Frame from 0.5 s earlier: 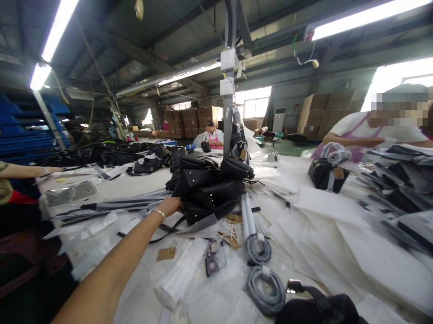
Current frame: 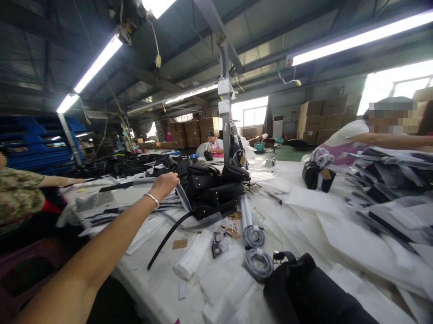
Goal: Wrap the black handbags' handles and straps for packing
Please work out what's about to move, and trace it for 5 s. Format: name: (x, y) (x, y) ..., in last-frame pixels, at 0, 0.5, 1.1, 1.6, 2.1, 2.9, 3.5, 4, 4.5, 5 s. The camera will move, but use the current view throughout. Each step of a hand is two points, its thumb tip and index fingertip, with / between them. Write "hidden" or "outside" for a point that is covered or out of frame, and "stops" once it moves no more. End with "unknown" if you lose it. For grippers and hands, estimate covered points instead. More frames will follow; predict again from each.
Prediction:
black handbag with gold clasp: (311, 295) (311, 295) (311, 295) (311, 295) (311, 295) (311, 295) outside outside outside outside
black strap in translucent sleeve: (159, 182) (176, 141) (254, 263) (285, 293) (278, 295) (291, 314) (301, 316) outside outside outside
left hand: (178, 184)/(176, 184) (161, 134)/(157, 134) (184, 237)/(214, 241) (250, 276)/(261, 253) (346, 320)/(339, 319) outside outside outside outside outside

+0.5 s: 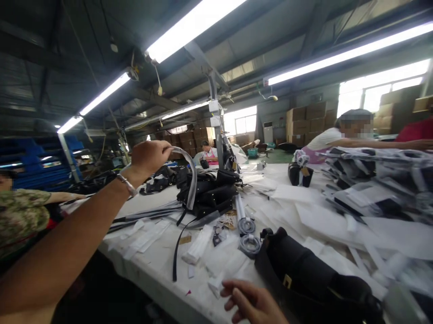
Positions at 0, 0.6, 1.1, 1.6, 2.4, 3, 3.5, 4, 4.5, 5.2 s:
black handbag with gold clasp: (308, 279) (308, 279) (308, 279) (308, 279) (308, 279) (303, 303) (292, 294) (285, 292) (281, 291) (284, 294)
black strap in translucent sleeve: (181, 153) (237, 224) (262, 248) (257, 249) (259, 249) (266, 250) (279, 259) (274, 260) (277, 269) (357, 289)
left hand: (174, 150)/(170, 149) (193, 213)/(212, 212) (241, 244)/(247, 229) (293, 252)/(292, 255) (319, 255)/(325, 257) (361, 280)/(370, 271) (366, 283)/(368, 276) (369, 291)/(378, 294) (378, 304)/(383, 300) (365, 297)/(380, 296)

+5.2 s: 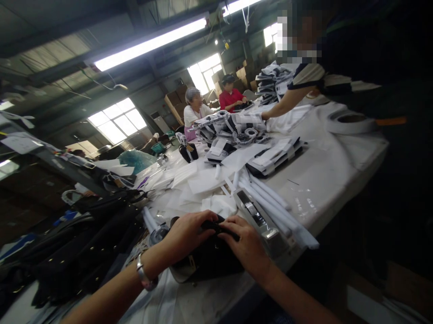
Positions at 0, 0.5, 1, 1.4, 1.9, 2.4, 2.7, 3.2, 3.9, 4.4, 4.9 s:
black strap in translucent sleeve: (213, 226) (218, 227) (214, 238) (224, 245) (227, 246) (212, 242) (216, 240) (216, 237) (170, 259) (171, 260) (173, 264)
left hand: (212, 232)/(218, 221) (215, 239)/(222, 229) (214, 246)/(216, 236) (208, 247)/(210, 236) (207, 246)/(209, 235) (209, 247)/(212, 236) (210, 244)/(213, 233) (210, 234)/(208, 228) (217, 234)/(212, 236) (215, 235)/(213, 233) (216, 236)/(216, 233)
right hand: (222, 233)/(218, 226) (220, 235)/(222, 233) (225, 237)/(225, 241) (248, 244)/(245, 250) (260, 251)/(251, 250) (218, 242)/(217, 242) (224, 240)/(220, 240) (225, 237)/(223, 236) (222, 234)/(222, 234) (223, 235)/(223, 234) (223, 237)/(223, 232)

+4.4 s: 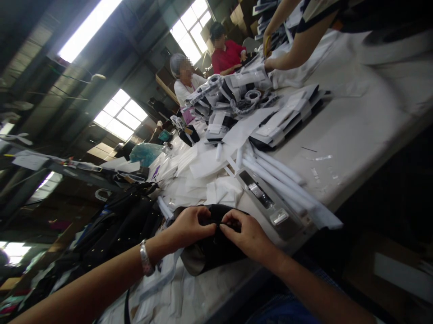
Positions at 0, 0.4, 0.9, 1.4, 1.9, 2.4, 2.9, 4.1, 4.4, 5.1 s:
black handbag with gold clasp: (212, 245) (212, 246) (214, 249) (214, 244) (210, 240) (198, 222) stops
black strap in translucent sleeve: (169, 259) (171, 264) (175, 265) (170, 262) (144, 284) (148, 266) outside hidden outside (6, 315)
left hand: (215, 226)/(213, 224) (216, 228)/(216, 224) (215, 229)/(216, 224) (215, 227)/(216, 223) (160, 278)/(183, 291) (123, 278)/(118, 275) outside unknown
right hand: (223, 225)/(224, 224) (224, 227)/(224, 222) (225, 228)/(225, 228) (223, 227)/(222, 225) (175, 253)/(170, 226) (164, 256)/(171, 245) (67, 270)/(89, 258) unknown

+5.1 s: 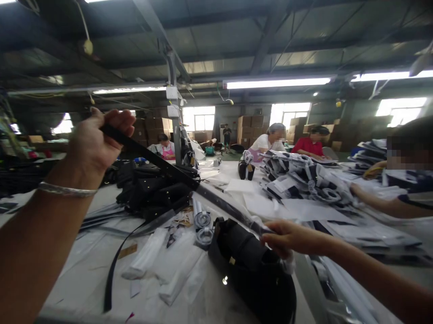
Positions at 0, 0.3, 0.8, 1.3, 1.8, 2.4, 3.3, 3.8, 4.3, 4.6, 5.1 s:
black handbag with gold clasp: (250, 272) (250, 272) (250, 272) (252, 270) (241, 256) (247, 259) (249, 260) (246, 261) (249, 267) (250, 264) (250, 268)
black strap in translucent sleeve: (203, 191) (207, 201) (255, 196) (257, 227) (259, 249) (257, 253) (255, 260) (252, 258) (251, 256) (251, 246) (241, 225)
left hand: (96, 108)/(118, 112) (161, 99)/(191, 103) (217, 186)/(220, 200) (219, 212)/(221, 221) (226, 202)/(223, 190) (227, 203)/(227, 191) (232, 207)/(231, 199) (228, 208)/(223, 203) (235, 215)/(232, 210) (234, 206)/(234, 200) (242, 212)/(245, 212)
right hand: (261, 236)/(266, 248) (251, 171)/(238, 157) (282, 125)/(276, 141) unknown

